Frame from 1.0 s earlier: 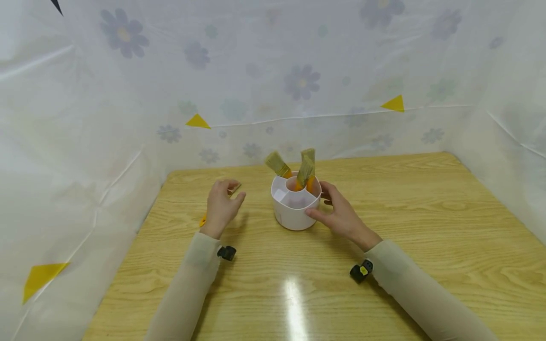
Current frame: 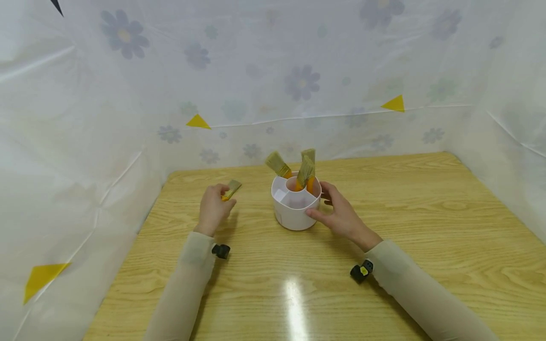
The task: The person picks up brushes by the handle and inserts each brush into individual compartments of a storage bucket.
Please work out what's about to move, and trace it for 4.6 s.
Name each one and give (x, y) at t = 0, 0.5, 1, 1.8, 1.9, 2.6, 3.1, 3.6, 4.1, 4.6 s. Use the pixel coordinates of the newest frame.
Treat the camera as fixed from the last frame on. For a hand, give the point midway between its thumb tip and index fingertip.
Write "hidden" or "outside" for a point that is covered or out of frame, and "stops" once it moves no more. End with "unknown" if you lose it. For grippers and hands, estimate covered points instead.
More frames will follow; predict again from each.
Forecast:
left hand: (235, 195) (233, 198) (227, 201) (221, 205) (221, 204) (221, 206) (225, 205) stops

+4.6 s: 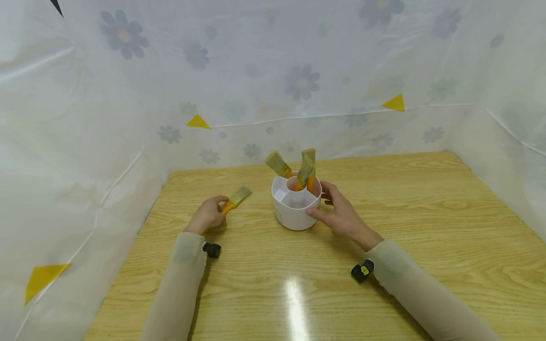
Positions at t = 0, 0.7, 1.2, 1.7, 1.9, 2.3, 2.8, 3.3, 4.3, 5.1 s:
paintbrush with orange-yellow handle: (229, 206) (229, 206) (230, 207) (231, 207) (231, 207) (232, 207) (236, 200) (236, 194) (239, 188) (243, 188)
left hand: (227, 208) (227, 208) (228, 209) (233, 208) (233, 208) (233, 208) (239, 200) (240, 194) (242, 186) (246, 185)

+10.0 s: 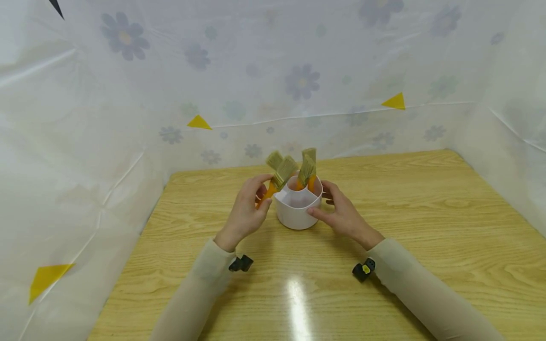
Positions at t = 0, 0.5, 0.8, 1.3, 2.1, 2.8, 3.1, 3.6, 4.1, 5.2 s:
paintbrush with orange-yellow handle: hidden (274, 191) (274, 191) (278, 189) (286, 184) (290, 178) (292, 175) (296, 172) (299, 173) (300, 180)

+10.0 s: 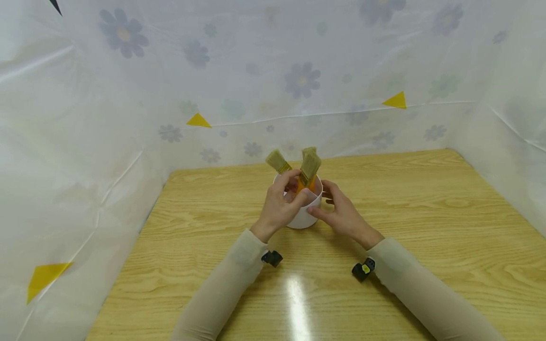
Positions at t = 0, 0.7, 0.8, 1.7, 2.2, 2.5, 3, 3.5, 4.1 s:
paintbrush with orange-yellow handle: (299, 188) (297, 191) (296, 191) (296, 193) (297, 196) (299, 197) stops
left hand: (308, 181) (307, 181) (307, 181) (306, 183) (308, 186) (309, 189) (309, 191) stops

